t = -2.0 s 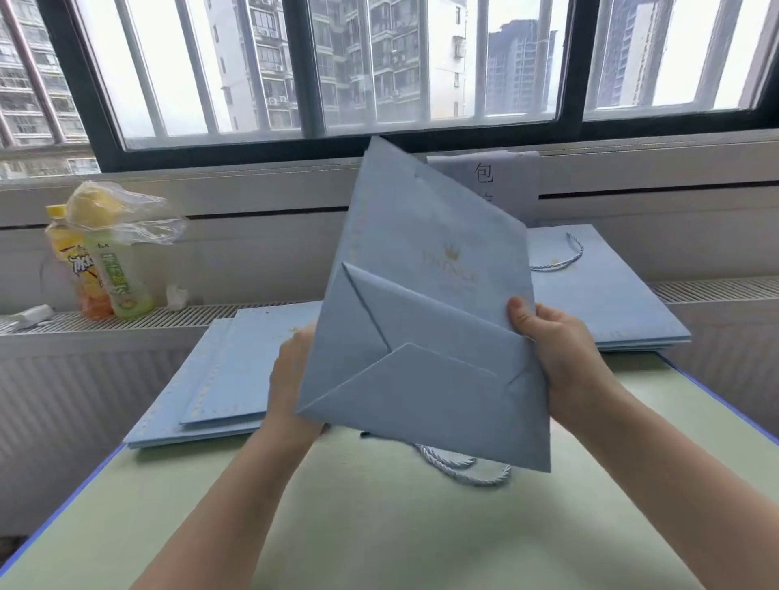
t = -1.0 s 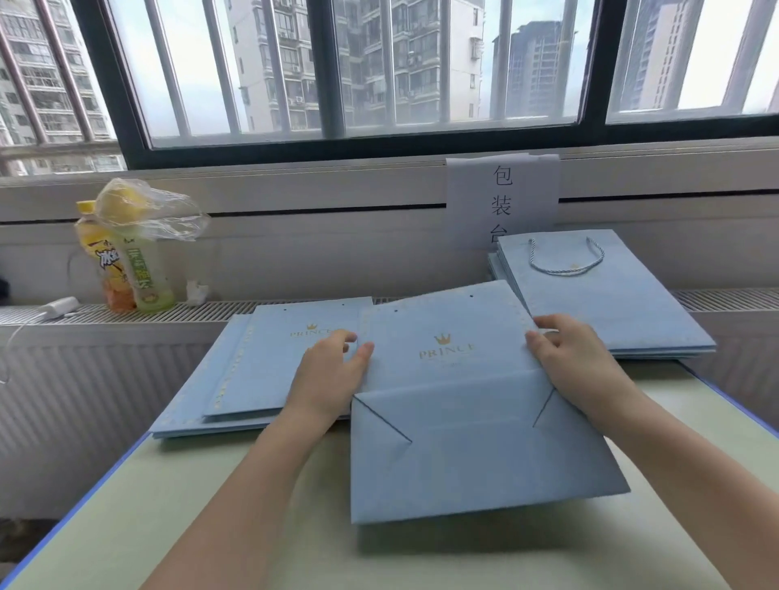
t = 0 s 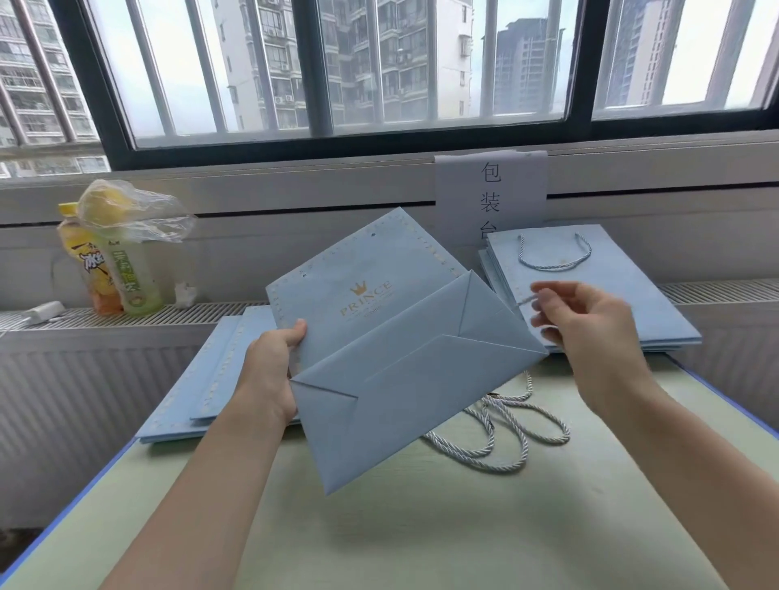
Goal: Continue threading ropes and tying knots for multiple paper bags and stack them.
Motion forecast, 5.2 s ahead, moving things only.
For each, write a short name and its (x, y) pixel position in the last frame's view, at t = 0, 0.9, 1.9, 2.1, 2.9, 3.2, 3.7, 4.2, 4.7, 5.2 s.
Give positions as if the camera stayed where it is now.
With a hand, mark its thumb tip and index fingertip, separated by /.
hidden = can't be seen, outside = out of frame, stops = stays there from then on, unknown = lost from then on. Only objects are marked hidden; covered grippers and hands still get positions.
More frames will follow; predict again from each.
light blue paper bag: (396, 341) (497, 496) (500, 507) (496, 511) (488, 505) (482, 511) (483, 517) stops
twisted silver-blue rope with black tips: hidden (522, 390) (509, 404) (508, 404) (511, 410) (511, 416) (487, 411) (482, 412) (461, 426) (428, 386)
left hand: (311, 325)/(325, 322) (398, 384)/(397, 431) (404, 354)/(420, 356) (402, 351)/(421, 363) (427, 364)/(412, 369) (423, 357)/(390, 372) (412, 356)/(378, 375) (418, 349)/(409, 394) (424, 352)/(394, 390) (394, 353)/(359, 391)
right hand: (537, 291)/(526, 288) (458, 383)/(450, 386) (447, 383)/(444, 383) (463, 400)/(446, 390) (434, 370)/(431, 372) (427, 369)/(428, 380) (405, 387)/(409, 383) (409, 378)/(407, 374) (402, 400)/(411, 401) (420, 379)/(430, 398)

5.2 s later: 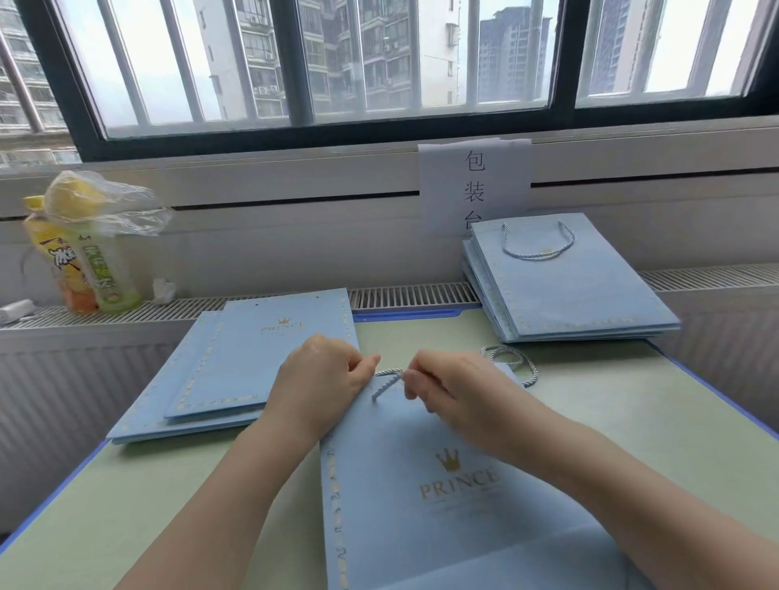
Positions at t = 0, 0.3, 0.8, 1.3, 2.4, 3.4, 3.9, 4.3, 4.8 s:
light blue paper bag: (460, 509) (458, 509) (455, 519) (411, 505) (410, 511) (412, 504) stops
twisted silver-blue rope with black tips: (408, 377) (429, 341) (461, 303) (450, 314) (397, 352) (424, 419) (436, 386) (432, 395) (438, 401)
left hand: (375, 345)/(339, 385) (345, 348)/(321, 377) (429, 351)/(431, 375) (366, 345)/(371, 367) (362, 326)/(366, 333) (416, 353)/(422, 357) (408, 356)/(410, 357) (419, 370)/(416, 358) (414, 367)/(411, 361)
right hand: (400, 371)/(410, 389) (441, 310)/(457, 327) (488, 287)/(467, 270) (485, 289)/(481, 289) (422, 411)/(409, 413) (428, 393)/(398, 408) (439, 338)/(426, 343) (417, 364)/(409, 345) (424, 356)/(428, 357)

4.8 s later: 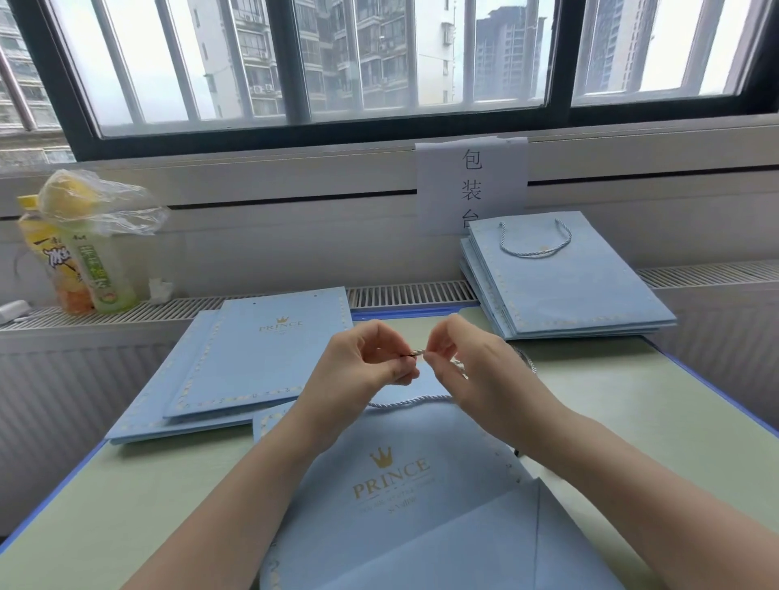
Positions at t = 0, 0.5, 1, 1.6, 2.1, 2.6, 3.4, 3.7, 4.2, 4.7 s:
light blue paper bag: (414, 499) (414, 502) (421, 505) (421, 507) (423, 503) (407, 524) (413, 529) (413, 525) (418, 522) (408, 484)
twisted silver-blue rope with black tips: (438, 398) (438, 399) (438, 422) (433, 427) (436, 423) (420, 452) (412, 464) (410, 462) (419, 452) (401, 394)
left hand: (413, 364)/(411, 358) (388, 356)/(391, 349) (401, 355)/(403, 360) (392, 339)/(402, 343) (422, 352)/(410, 346) (408, 396)/(395, 387) (398, 388)/(384, 410) (385, 378)/(396, 398) (397, 395)/(407, 381) (359, 321)/(367, 319)
right hand: (424, 353)/(428, 355) (435, 352)/(437, 358) (419, 362)/(436, 376) (416, 361)/(427, 372) (411, 360)/(416, 328) (407, 375)/(397, 359) (408, 374)/(399, 373) (396, 401)/(391, 383) (404, 411)/(421, 399) (413, 333)/(424, 335)

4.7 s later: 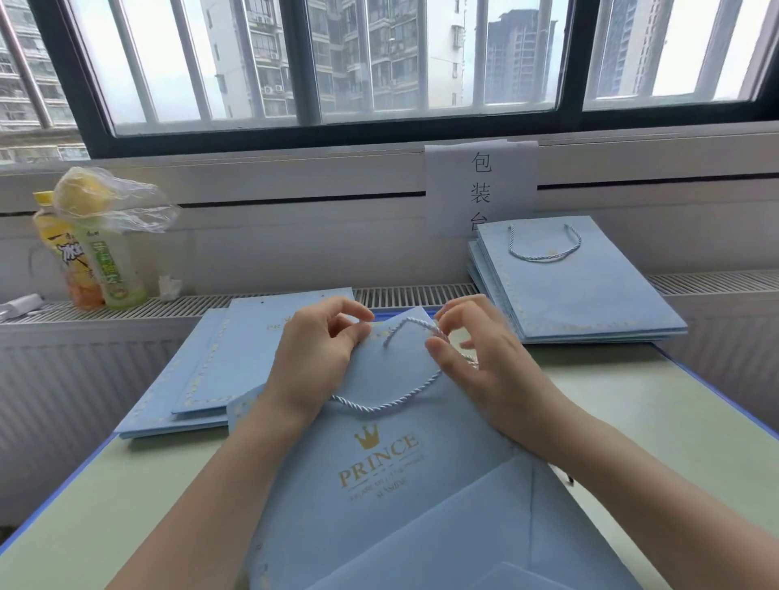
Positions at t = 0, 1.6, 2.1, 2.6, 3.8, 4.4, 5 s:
light blue paper bag: (414, 487) (422, 298) (428, 314) (431, 323) (462, 510) (462, 515) (458, 456)
twisted silver-blue rope with black tips: (408, 397) (430, 211) hidden hidden hidden hidden hidden
left hand: (367, 322)/(376, 320) (391, 285)/(447, 268) unknown
right hand: (421, 336)/(432, 338) (382, 373)/(404, 295) unknown

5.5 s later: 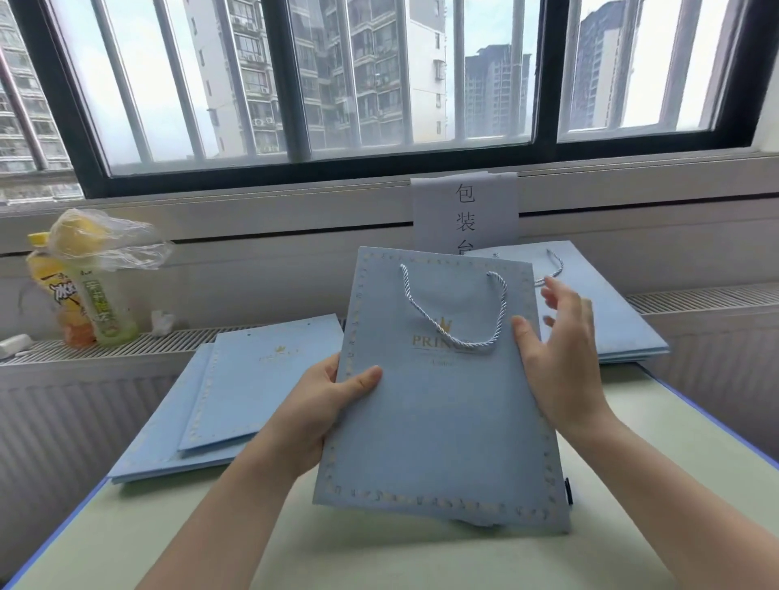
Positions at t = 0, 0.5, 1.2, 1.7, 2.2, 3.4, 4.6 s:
light blue paper bag: (444, 389) (424, 370) (382, 323) (534, 272) (552, 302) stops
light blue paper bag: (265, 377) (265, 377) (265, 377) (265, 377) (265, 377) (271, 369) (413, 442)
left hand: (381, 372)/(389, 364) (371, 359)/(376, 354) (341, 333)/(349, 328) (398, 378)/(391, 359) (418, 397)/(420, 380) (331, 380)/(324, 377) (284, 350)/(279, 344)
right hand: (519, 316)/(533, 285) (411, 403)/(409, 373) (416, 366)/(396, 395) (532, 333)/(532, 337) (566, 349)/(569, 353) (490, 319)/(486, 339) (481, 371)/(467, 381)

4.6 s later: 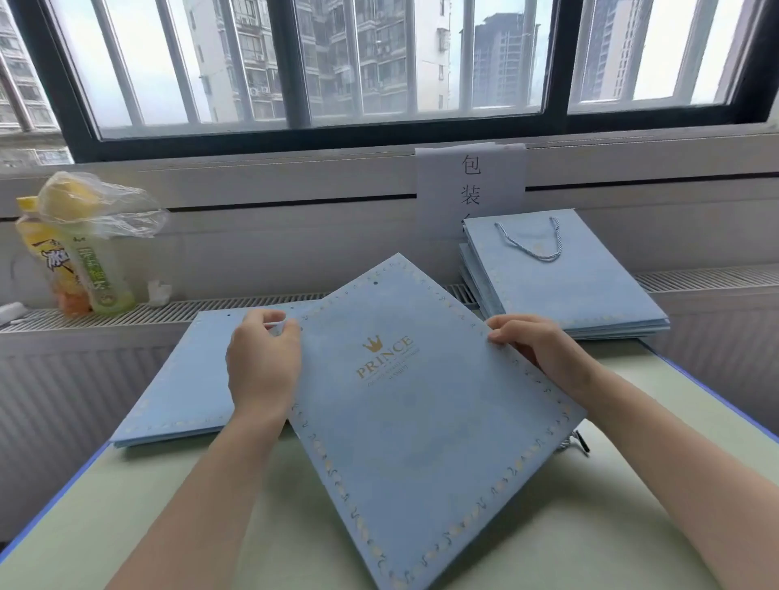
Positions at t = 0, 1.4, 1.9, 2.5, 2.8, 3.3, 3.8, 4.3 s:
light blue paper bag: (420, 408) (516, 473) (511, 477) (512, 479) (506, 467) (492, 469) (494, 477) (471, 463)
twisted silver-blue rope with black tips: hidden (532, 382) (533, 390) (539, 393) (501, 379) (460, 320) (456, 313) (468, 323)
left hand: (286, 318)/(280, 313) (403, 336)/(391, 384) (405, 341)/(387, 388) (406, 342)/(384, 388) (384, 334)/(356, 377) (343, 351)/(325, 384) (397, 369)/(393, 360) (362, 337)/(360, 346)
right hand: (487, 342)/(471, 352) (418, 358)/(415, 361) (413, 370)/(403, 371) (405, 372)/(411, 365) (417, 359)/(422, 366) (490, 281)/(487, 283) (485, 292)/(466, 283) (535, 281)/(517, 278)

